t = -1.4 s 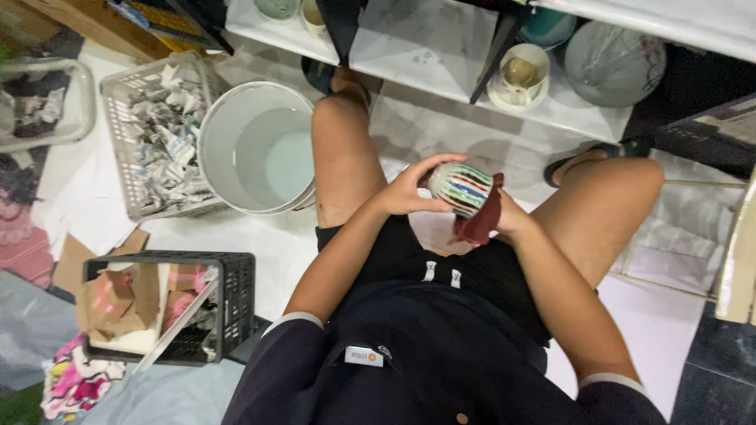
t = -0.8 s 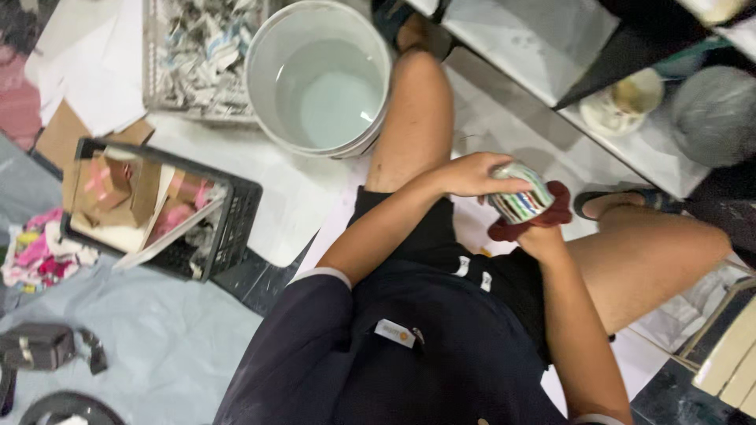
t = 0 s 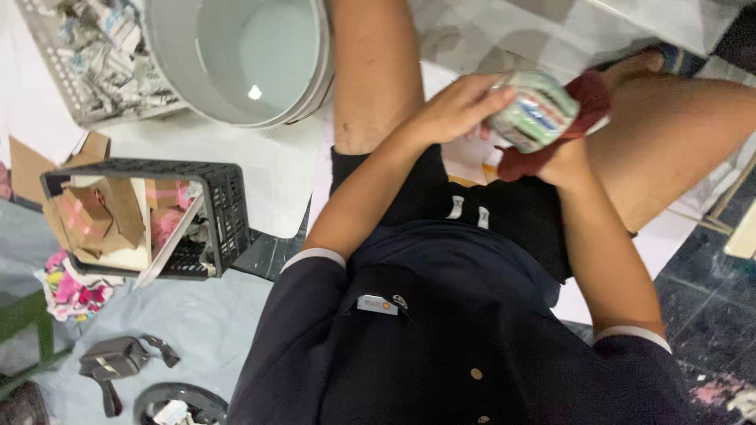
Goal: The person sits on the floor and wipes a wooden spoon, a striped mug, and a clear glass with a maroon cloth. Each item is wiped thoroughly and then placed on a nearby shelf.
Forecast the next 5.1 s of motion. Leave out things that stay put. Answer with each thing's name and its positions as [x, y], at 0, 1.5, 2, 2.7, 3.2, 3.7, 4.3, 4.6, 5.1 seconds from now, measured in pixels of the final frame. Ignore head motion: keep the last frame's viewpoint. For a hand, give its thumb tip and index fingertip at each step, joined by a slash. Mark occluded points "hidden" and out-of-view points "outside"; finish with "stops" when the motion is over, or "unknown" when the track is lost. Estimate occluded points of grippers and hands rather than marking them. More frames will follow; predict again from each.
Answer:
striped ceramic mug: [532, 112] [490, 128] [527, 136] [496, 74] [517, 129] [514, 101] [530, 113] [504, 114] [458, 101]
maroon cloth: [569, 124] [514, 146] [531, 167] [581, 99] [540, 136] [515, 135] [580, 137] [531, 131] [536, 111]
left hand: [517, 97]/[514, 87] [491, 131]/[497, 113] [506, 171]/[549, 103] [493, 120]/[473, 14] [511, 158]/[528, 89] [521, 146]/[520, 54] [508, 143]/[521, 68] [497, 124]/[502, 76] [464, 75]/[466, 93]
right hand: [510, 157]/[515, 102] [473, 153]/[470, 128] [515, 139]/[501, 126] [555, 81]/[557, 63] [511, 114]/[503, 86] [546, 82]/[508, 77] [596, 83]/[551, 93] [509, 100]/[515, 74] [491, 103]/[491, 79]

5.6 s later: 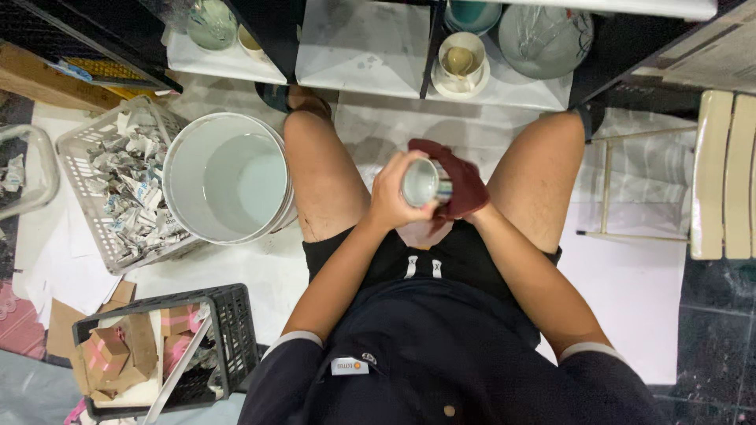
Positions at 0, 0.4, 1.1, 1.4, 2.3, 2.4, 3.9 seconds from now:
striped ceramic mug: [425, 183] [431, 191] [397, 148] [388, 145] [435, 194] [440, 197] [427, 194]
maroon cloth: [461, 183] [465, 201] [461, 184] [478, 163] [463, 218] [467, 220] [446, 204]
left hand: [433, 200]/[421, 156] [440, 222]/[427, 161] [394, 167]/[382, 130] [376, 160]/[372, 130] [439, 196]/[433, 168] [442, 206]/[439, 172] [436, 171]/[429, 188]
right hand: [426, 206]/[424, 154] [452, 163]/[438, 169] [426, 172]/[415, 167] [453, 162]/[454, 147] [420, 227]/[419, 201] [425, 231]/[421, 206] [418, 223]/[414, 208]

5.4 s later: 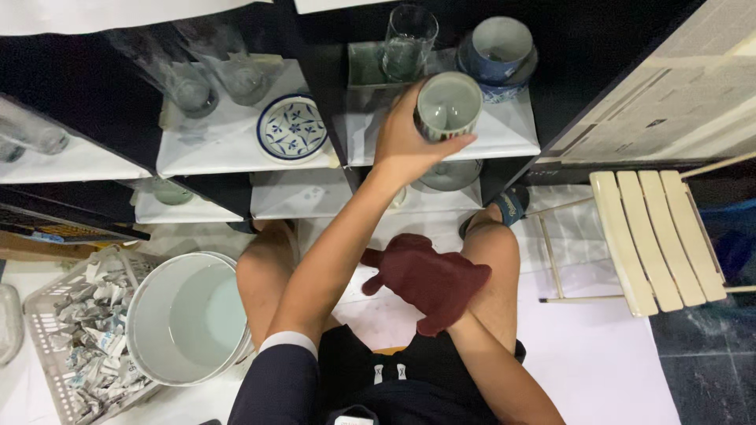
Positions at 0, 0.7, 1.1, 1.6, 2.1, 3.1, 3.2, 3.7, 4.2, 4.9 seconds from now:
striped ceramic mug: [448, 109] [434, 87] stops
maroon cloth: [428, 279] [425, 275] [391, 269] [381, 273] [392, 282] [353, 247] [332, 272] [368, 269] [380, 243] [356, 236]
small white plate with blue floral pattern: [292, 128] [292, 128] [299, 117] [252, 181] [173, 314] hidden hidden hidden hidden hidden
left hand: [471, 138]/[436, 79] [316, 173]/[336, 191] [288, 144]/[344, 177] [261, 202]/[290, 199] [198, 331]/[183, 320] [351, 256]/[373, 265] [345, 256]/[368, 262] [363, 270]/[377, 261] [362, 237]/[362, 229] [343, 241]/[336, 232]
right hand: [403, 309]/[388, 271] [404, 304]/[384, 270] [377, 303]/[348, 273] [375, 306]/[331, 287] [385, 302]/[358, 293] [363, 316]/[353, 272] [366, 306]/[334, 266] [402, 237]/[397, 224] [393, 230]/[391, 213] [388, 218]/[401, 201]

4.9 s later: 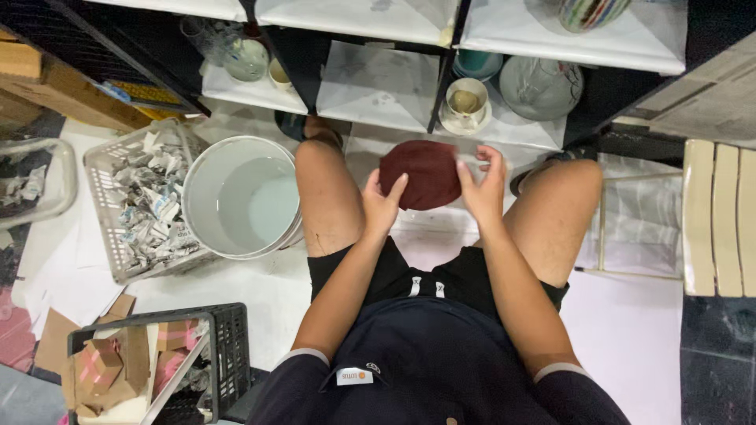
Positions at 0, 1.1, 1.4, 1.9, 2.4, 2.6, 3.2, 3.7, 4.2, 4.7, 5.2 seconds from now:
maroon cloth: [421, 174] [443, 176] [438, 187] [445, 186] [430, 184] [423, 172] [443, 184] [440, 192] [431, 199] [446, 172] [436, 190]
left hand: [404, 176]/[397, 167] [429, 176]/[429, 168] [427, 183]/[425, 173] [435, 194]/[431, 177] [407, 171]/[412, 167] [414, 189]/[412, 169] [436, 190]/[430, 183] [421, 250]/[403, 237] [409, 225]/[401, 218] [409, 173]/[417, 168] [420, 181]/[420, 175]
right hand: [462, 161]/[480, 146] [458, 175]/[460, 162] [449, 177]/[450, 170] [453, 189]/[457, 175] [445, 182]/[444, 175] [438, 194]/[439, 180] [469, 177]/[461, 172] [469, 182]/[458, 174] [460, 189]/[450, 183] [462, 175]/[459, 165] [453, 174]/[451, 172]

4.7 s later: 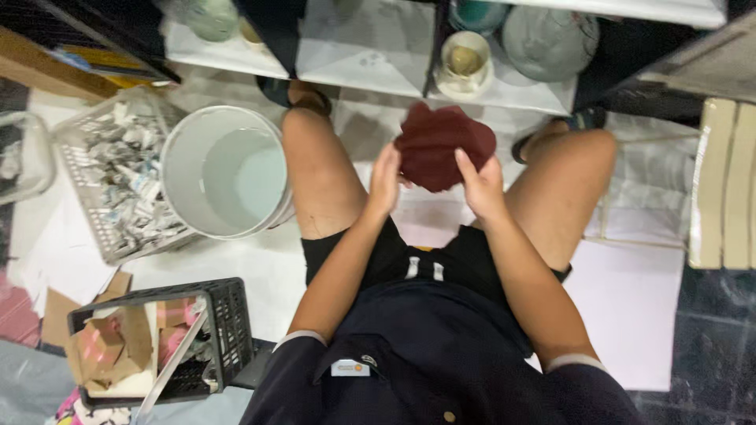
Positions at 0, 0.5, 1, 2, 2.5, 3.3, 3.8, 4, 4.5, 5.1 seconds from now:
maroon cloth: [442, 146] [431, 167] [420, 153] [433, 160] [423, 161] [431, 176] [428, 150] [407, 132] [438, 164] [428, 175]
left hand: [401, 149]/[410, 142] [414, 158]/[414, 150] [415, 166]/[406, 141] [418, 162]/[415, 144] [407, 156]/[401, 135] [421, 169]/[418, 150] [408, 146]/[412, 137] [402, 152]/[396, 133] [429, 171]/[425, 149] [412, 158]/[415, 150]
right hand: [459, 150]/[457, 138] [449, 149]/[448, 146] [433, 161]/[454, 120] [446, 154]/[448, 136] [443, 157]/[462, 125] [446, 157]/[454, 159] [457, 149]/[476, 123] [454, 150]/[474, 126] [456, 152]/[458, 135] [445, 150]/[445, 146]

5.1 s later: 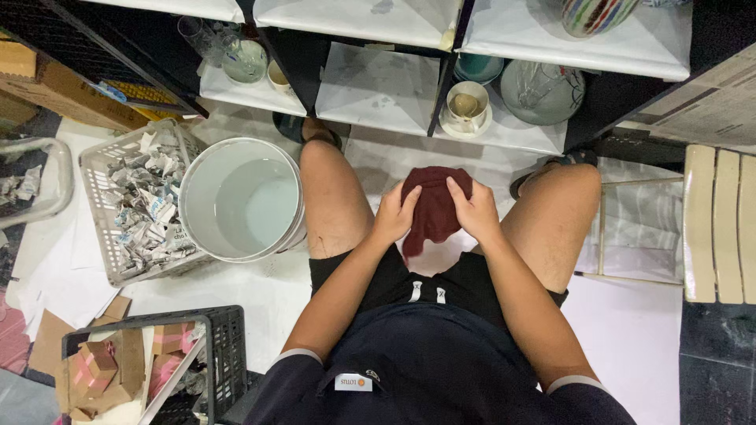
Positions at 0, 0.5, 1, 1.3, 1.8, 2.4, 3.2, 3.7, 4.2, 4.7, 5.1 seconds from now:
maroon cloth: [433, 205] [441, 200] [426, 200] [437, 190] [422, 198] [419, 197] [438, 203] [435, 194] [435, 181] [430, 216] [425, 213]
left hand: [419, 188]/[421, 182] [434, 210]/[426, 188] [407, 188]/[409, 176] [431, 208]/[424, 180] [401, 186]/[402, 174] [406, 182]/[386, 162] [421, 193]/[428, 189] [423, 200]/[420, 188] [421, 191]/[417, 173] [419, 196]/[415, 180] [401, 184]/[405, 184]
right hand: [450, 182]/[450, 180] [440, 199]/[446, 183] [437, 200]/[438, 179] [441, 194]/[447, 182] [433, 198]/[432, 175] [444, 186]/[440, 184] [457, 184]/[454, 182] [444, 192]/[448, 185] [453, 177]/[474, 149] [438, 197]/[440, 192] [435, 221]/[427, 201]

